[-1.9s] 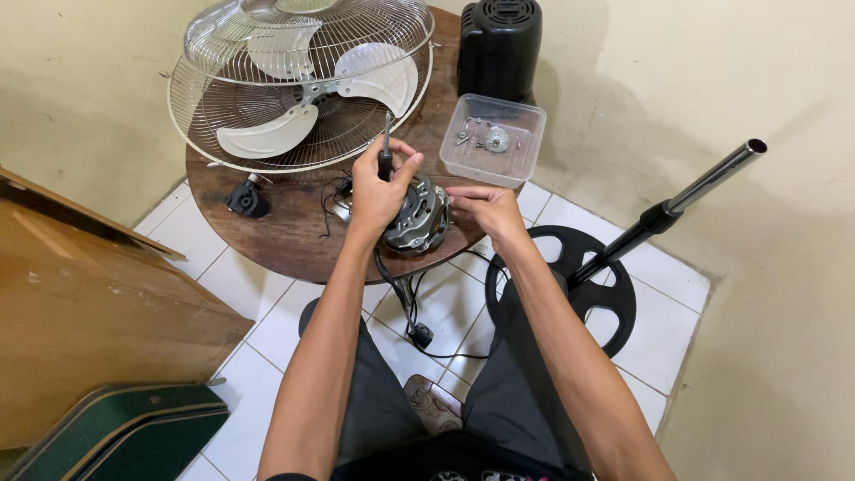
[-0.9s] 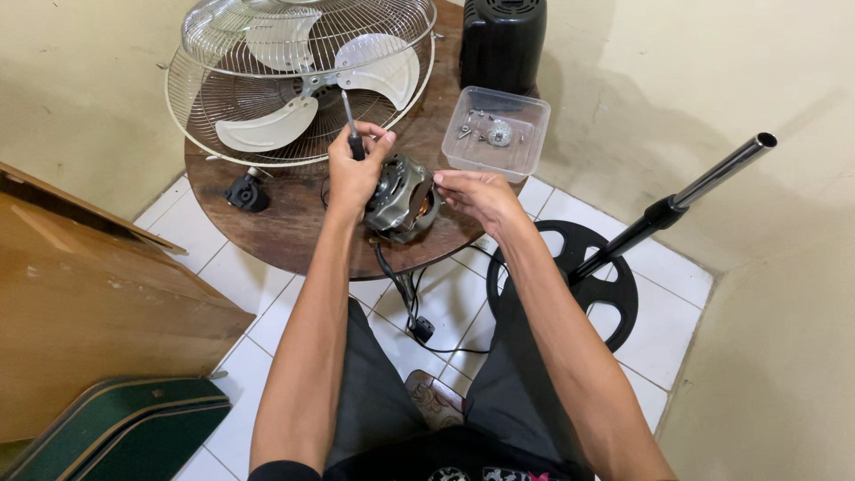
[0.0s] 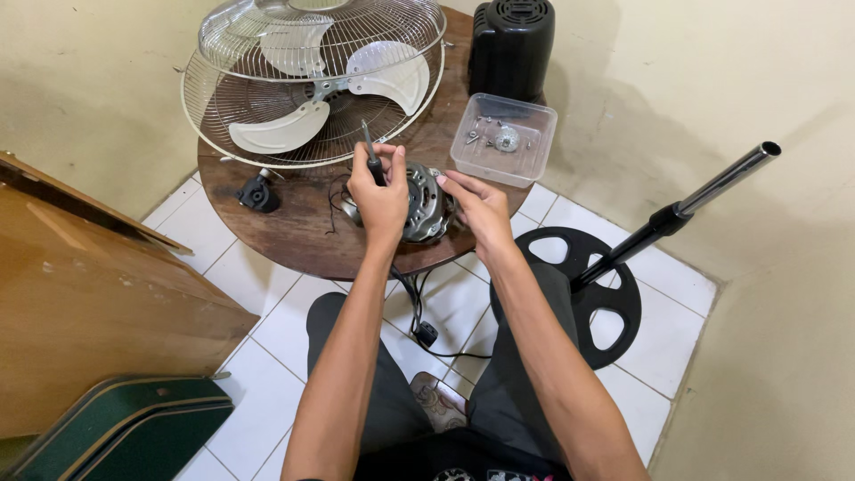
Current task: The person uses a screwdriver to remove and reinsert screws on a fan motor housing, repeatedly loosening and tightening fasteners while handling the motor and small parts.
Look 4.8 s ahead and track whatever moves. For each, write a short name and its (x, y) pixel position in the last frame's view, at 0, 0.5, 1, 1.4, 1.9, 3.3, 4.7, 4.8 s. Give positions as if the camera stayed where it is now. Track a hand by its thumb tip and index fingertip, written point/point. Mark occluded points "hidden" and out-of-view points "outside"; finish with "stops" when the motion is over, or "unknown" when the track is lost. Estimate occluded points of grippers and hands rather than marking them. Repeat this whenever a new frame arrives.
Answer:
black-handled screwdriver: (373, 159) (361, 186) (368, 194) (392, 188) (383, 207) (400, 204) (393, 205) (389, 203)
left hand: (401, 148)/(392, 156) (392, 168)/(384, 175) (400, 182)/(389, 184) (393, 193)/(405, 173) (394, 209)/(402, 189) (402, 198)/(406, 194) (381, 188)/(364, 162) (394, 204)/(366, 163)
right hand: (442, 184)/(445, 176) (416, 204)/(444, 164) (406, 209)/(443, 160) (407, 216)/(440, 159) (406, 215)/(438, 156) (413, 218)/(452, 157) stops

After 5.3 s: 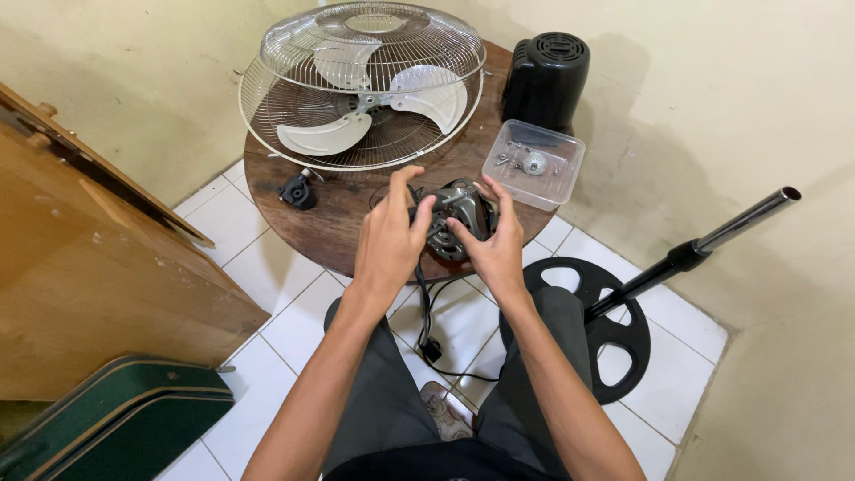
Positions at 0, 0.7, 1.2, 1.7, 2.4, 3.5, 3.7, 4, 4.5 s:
black-handled screwdriver: (425, 208) (432, 202) (429, 206) (427, 212) (428, 209) (438, 199) stops
left hand: (431, 198)/(417, 166) (432, 213)/(431, 181) (434, 216)/(434, 189) (432, 220)/(429, 193) (436, 220)/(435, 188) (444, 217)/(452, 204) (459, 205)/(457, 181) (447, 196)/(447, 190) (451, 207)/(454, 196)

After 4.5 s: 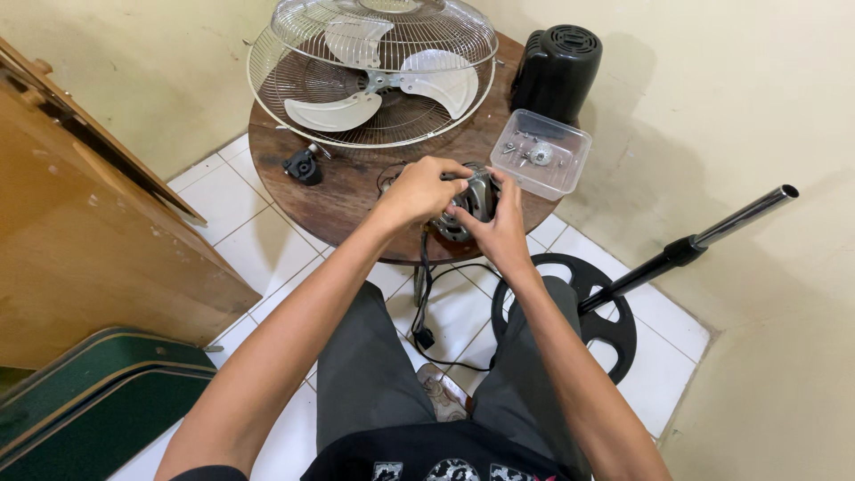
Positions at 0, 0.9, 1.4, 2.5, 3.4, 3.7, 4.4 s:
black-handled screwdriver: (452, 176) (447, 183) (454, 177) (444, 184) (453, 176) (430, 179) (449, 173)
left hand: (462, 187)/(465, 177) (466, 189)/(471, 170) (451, 206)/(468, 180) (445, 198)/(459, 179) (451, 185)/(443, 164) (440, 189)/(425, 172) (457, 184)/(452, 168)
right hand: (451, 212)/(490, 170) (455, 212)/(489, 172) (454, 217)/(489, 172) (453, 217)/(486, 170) (463, 204)/(500, 159) (478, 195)/(512, 171) (484, 175)/(493, 177)

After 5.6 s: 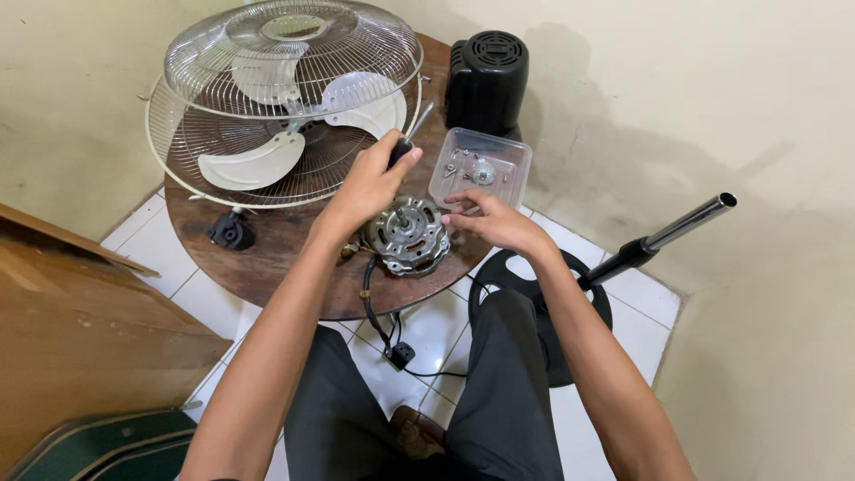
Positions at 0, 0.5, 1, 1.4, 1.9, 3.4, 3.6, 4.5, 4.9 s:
black-handled screwdriver: (406, 142) (434, 149) (469, 164) (468, 167) (466, 166) (375, 229) (394, 268) (406, 275) (417, 280)
metal fan motor with cord: (407, 235) (407, 235) (407, 235) (407, 235) (407, 235) (420, 255) (420, 251) (424, 239) (426, 235)
left hand: (419, 153)/(406, 154) (430, 167)/(429, 163) (458, 177)/(454, 165) (456, 176)/(457, 166) (454, 172)/(451, 165) (400, 238)/(393, 223) (410, 272)/(403, 260) (412, 278)/(406, 268) (405, 287)/(411, 273)
right hand: (447, 222)/(448, 204) (481, 194)/(471, 175) (475, 206)/(472, 196) (478, 204)/(475, 195) (487, 190)/(476, 180) (436, 269)/(424, 255) (438, 273)/(433, 260) (432, 291)/(430, 281) (429, 287)/(427, 278)

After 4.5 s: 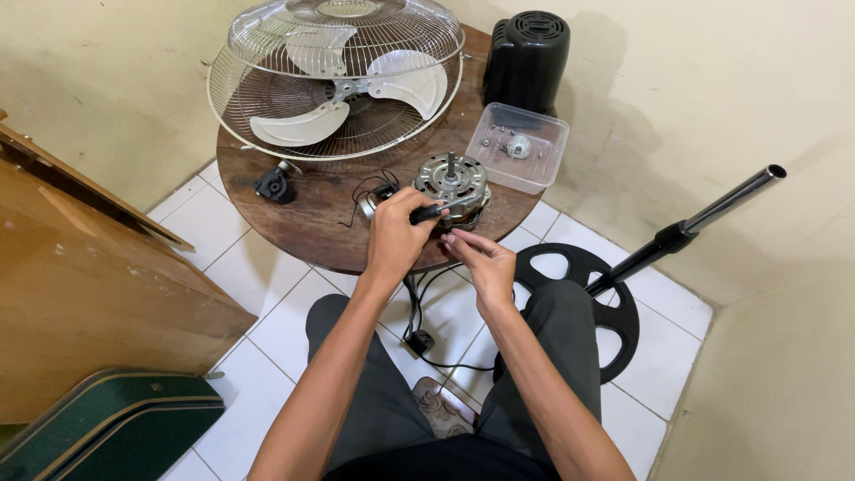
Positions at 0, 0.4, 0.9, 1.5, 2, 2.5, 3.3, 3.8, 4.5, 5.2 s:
black-handled screwdriver: (436, 210) (446, 215) (440, 219) (446, 220) (451, 223) (434, 220) (423, 208) (423, 205) (426, 179) (430, 184)
left hand: (441, 213)/(435, 203) (433, 222)/(440, 207) (426, 227)/(441, 211) (432, 226)/(440, 212) (433, 226)/(439, 214) (434, 237)/(435, 208) (409, 196)/(413, 194) (414, 194)/(415, 194) (442, 190)/(448, 166) (450, 193)/(418, 155)

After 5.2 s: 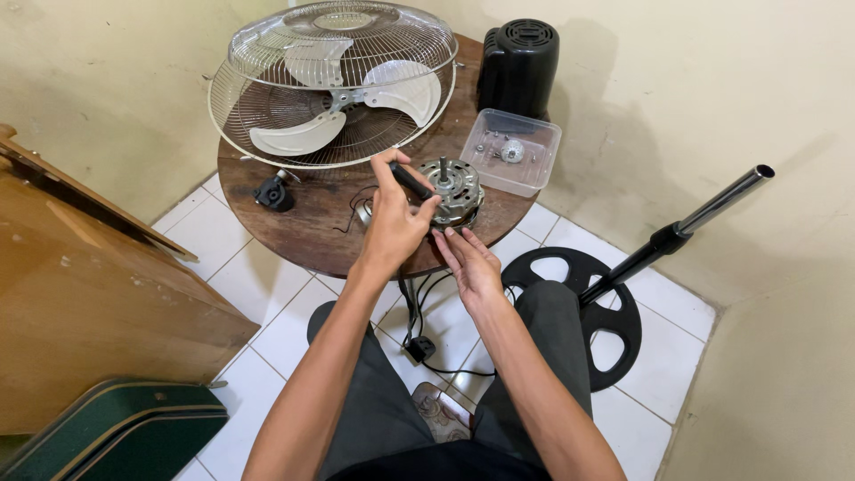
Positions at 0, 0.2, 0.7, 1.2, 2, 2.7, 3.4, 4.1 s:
black-handled screwdriver: (418, 187) (417, 187) (428, 185) (435, 185) (430, 180) (430, 173) stops
left hand: (438, 196)/(405, 160) (434, 200)/(409, 159) (439, 200)/(426, 156) (442, 202)/(435, 158) (446, 192)/(426, 151) (435, 165)/(439, 134) (444, 168)/(446, 140) (442, 178)/(448, 123)

